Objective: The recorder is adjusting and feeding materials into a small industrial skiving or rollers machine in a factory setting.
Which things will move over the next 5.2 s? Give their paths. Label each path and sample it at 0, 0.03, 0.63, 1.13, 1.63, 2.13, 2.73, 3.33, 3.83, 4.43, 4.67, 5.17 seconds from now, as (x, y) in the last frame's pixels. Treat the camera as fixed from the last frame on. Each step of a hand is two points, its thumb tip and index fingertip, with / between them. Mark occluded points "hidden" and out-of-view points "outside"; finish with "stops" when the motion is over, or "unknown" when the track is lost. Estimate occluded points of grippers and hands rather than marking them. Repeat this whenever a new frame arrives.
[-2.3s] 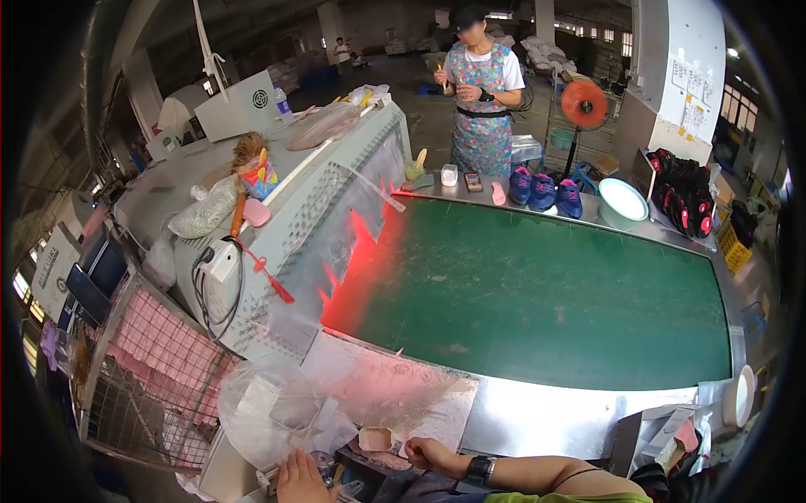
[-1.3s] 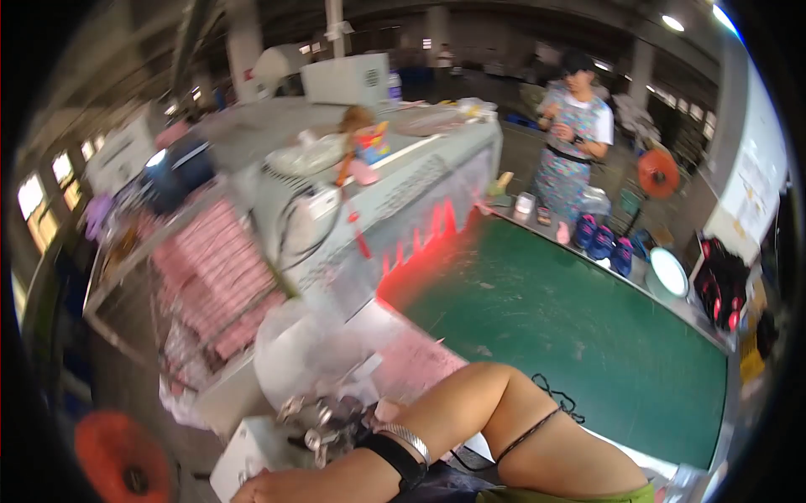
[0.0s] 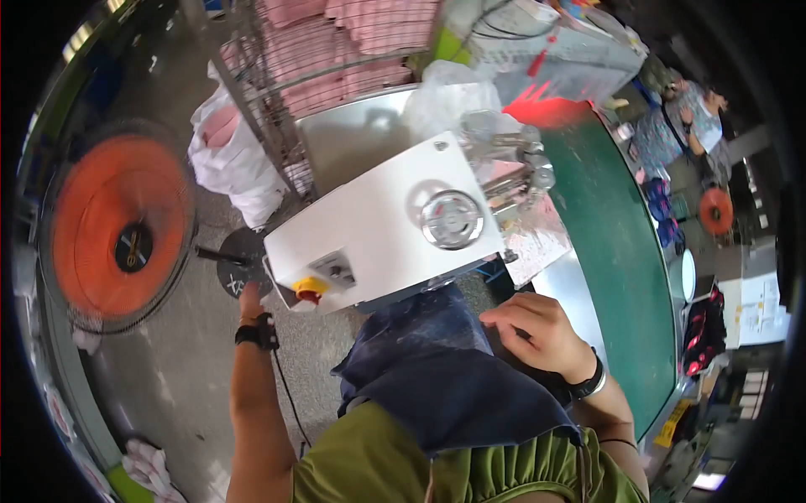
chrome handwheel: (451, 219) (451, 219) (451, 219) (451, 219) (449, 220) (475, 206) (438, 228) (448, 227) (450, 228) (458, 213) (456, 214) (450, 216)
left hand: (250, 279)/(254, 280) (251, 279)/(252, 278) (340, 202)/(345, 189) (336, 291)/(337, 277) (483, 294)/(440, 259) (522, 243)/(484, 199) (462, 311)/(426, 269) (471, 264)/(462, 191) (471, 332)/(473, 273) (456, 262)/(446, 199) (489, 222)/(497, 196) (428, 280)/(438, 236)
right hand: (503, 328)/(490, 316) (512, 323)/(500, 313) (548, 233)/(537, 236) (553, 194)/(545, 205) (550, 192)/(541, 202) (557, 196)/(549, 205) (550, 202)/(543, 211) (543, 239)/(535, 248) (518, 253)/(511, 260) (519, 254)/(511, 263) (519, 253)/(511, 262) (523, 261)/(516, 269)

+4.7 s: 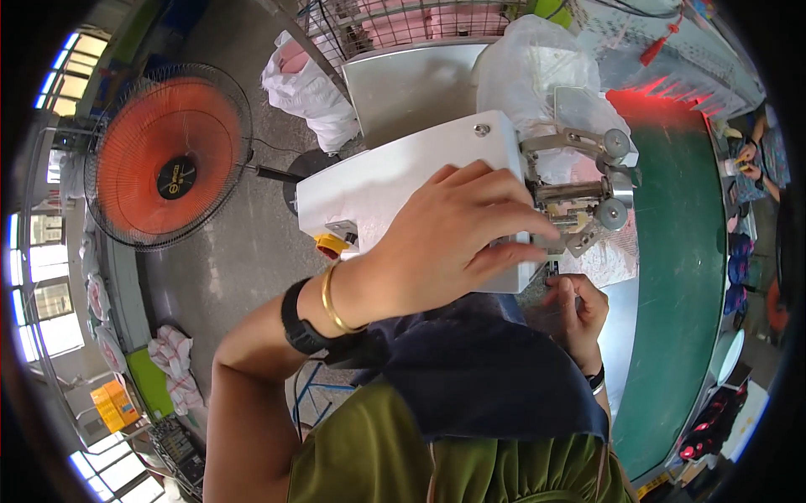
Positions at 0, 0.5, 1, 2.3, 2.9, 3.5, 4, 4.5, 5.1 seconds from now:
chrome handwheel: (456, 243) (460, 245) (465, 241) (407, 220) (428, 222) (460, 242) stops
left hand: (516, 249)/(540, 218) (417, 295)/(444, 248) (433, 320)/(468, 280) (333, 279)/(322, 217) (496, 261)/(512, 190) (506, 320)/(506, 263) (529, 298)/(531, 260) (506, 349)/(524, 332) (602, 249)/(589, 242)
right hand: (560, 281)/(549, 286) (561, 292)/(551, 296) (535, 300)/(531, 302) (533, 323)/(525, 323) (582, 303)/(571, 307) (628, 297)/(618, 301) (617, 291)/(610, 294) (544, 285)/(538, 256) (541, 296)/(542, 252)

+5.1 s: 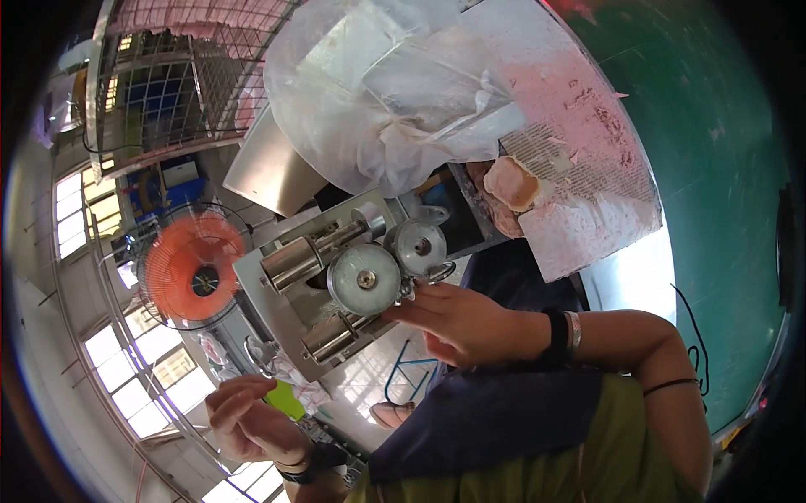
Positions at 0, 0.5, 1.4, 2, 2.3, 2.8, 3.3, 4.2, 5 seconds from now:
smooth steel roller: (365, 279) (365, 279) (360, 273) (329, 271) (318, 279) (316, 286) (317, 287) (318, 295) (349, 293)
left hand: (238, 409)/(246, 397) (361, 282)/(388, 247) (370, 273)/(322, 269) (361, 281)/(282, 251) (351, 288)/(279, 259) (346, 296)/(284, 263) (351, 297)/(284, 266) (361, 304)/(286, 275) (379, 136)/(376, 152)
right hand: (428, 339)/(389, 312) (457, 240)/(456, 230) (471, 252)/(471, 235) (399, 225)/(381, 205) (418, 247)/(418, 233) (447, 246)/(455, 239) (495, 208)/(498, 199) (457, 196)/(462, 191) (559, 103)/(562, 92)

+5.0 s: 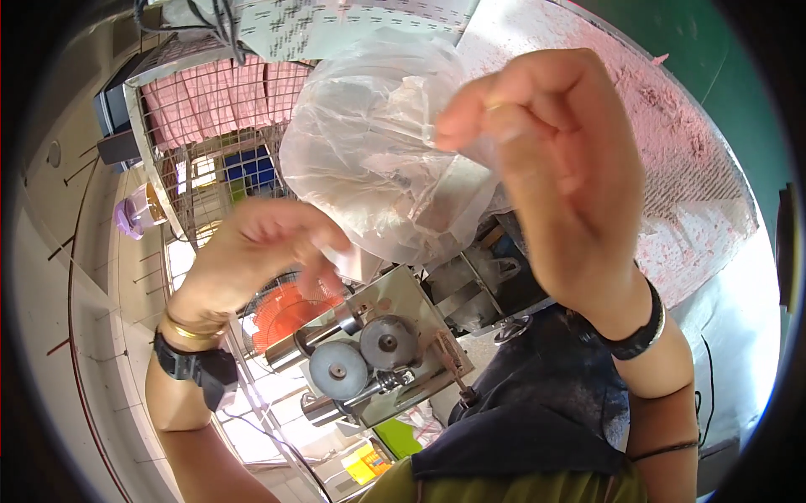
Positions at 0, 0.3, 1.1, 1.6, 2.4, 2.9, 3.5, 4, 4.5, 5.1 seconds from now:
smooth steel roller: (338, 371) (338, 371) hidden hidden hidden hidden hidden hidden hidden (326, 358)
left hand: (330, 241)/(346, 250) (341, 317)/(351, 295) (341, 356)/(315, 302) (565, 368)/(585, 294) (569, 349)/(580, 283) (548, 331)/(550, 268) (518, 308)/(512, 252) unknown
right hand: (485, 135)/(479, 117) (434, 341)/(428, 326) (399, 343)/(397, 333) (536, 364)/(548, 359) (561, 397)/(590, 383) (565, 387)/(604, 366) (562, 369)/(612, 336) (560, 360)/(621, 311) (466, 364)/(507, 309) (424, 335)/(420, 316)

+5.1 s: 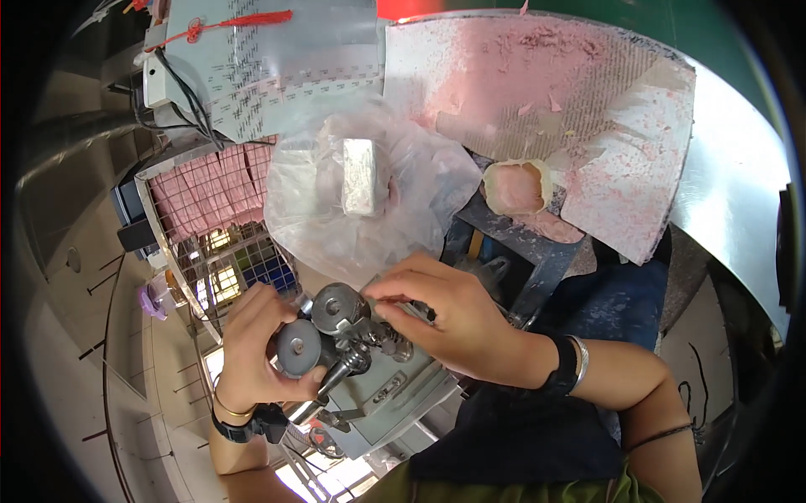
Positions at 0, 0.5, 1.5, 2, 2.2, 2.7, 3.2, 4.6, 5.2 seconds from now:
smooth steel roller: (297, 347) (297, 353) (288, 355) (287, 355) (282, 356) (280, 356) (282, 354) (288, 355) (285, 361)
strand of dried glue: hidden hidden hidden hidden hidden hidden hidden (352, 316) (353, 298)
left hand: (325, 367)/(287, 329) (325, 376)/(286, 330) (324, 378)/(279, 331) (325, 379)/(276, 331) (321, 380)/(270, 333) (319, 381)/(265, 333) (325, 378)/(265, 332) (342, 381)/(271, 336) (332, 382)/(271, 338)
right hand: (384, 313)/(372, 291) (389, 314)/(382, 304) (376, 333)/(365, 315) (372, 324)/(371, 318) (373, 309)/(371, 304) (417, 283)/(422, 271) (369, 328)/(358, 319) (365, 315)/(353, 320) (363, 273)/(358, 288)

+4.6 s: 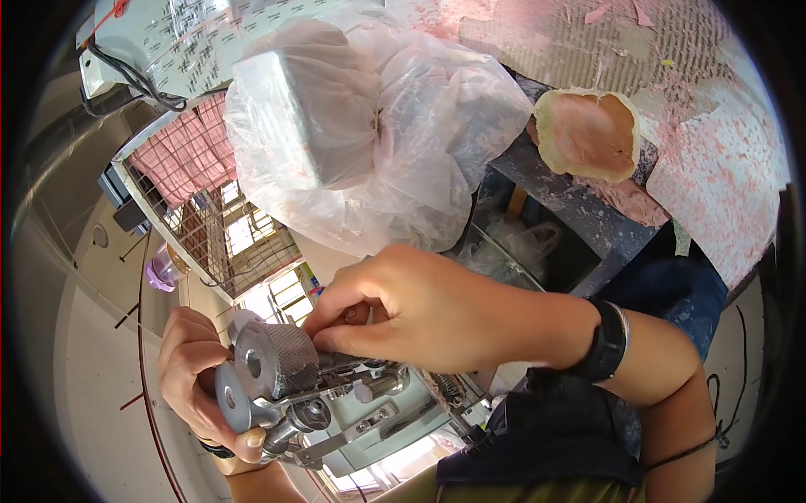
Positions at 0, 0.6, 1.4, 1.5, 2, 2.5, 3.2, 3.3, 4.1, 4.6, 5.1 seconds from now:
strand of dried glue: (315, 340) (325, 302) hidden hidden hidden hidden hidden hidden hidden hidden hidden
right hand: (329, 343)/(320, 340) (340, 264)/(335, 285) (348, 347)/(340, 334) (352, 355)/(340, 339) (406, 380)/(359, 332) (398, 374)/(360, 340) (400, 310)/(404, 296) (404, 302)/(411, 287) (348, 372)/(337, 344) (370, 367)/(360, 343) (369, 370)/(355, 352)

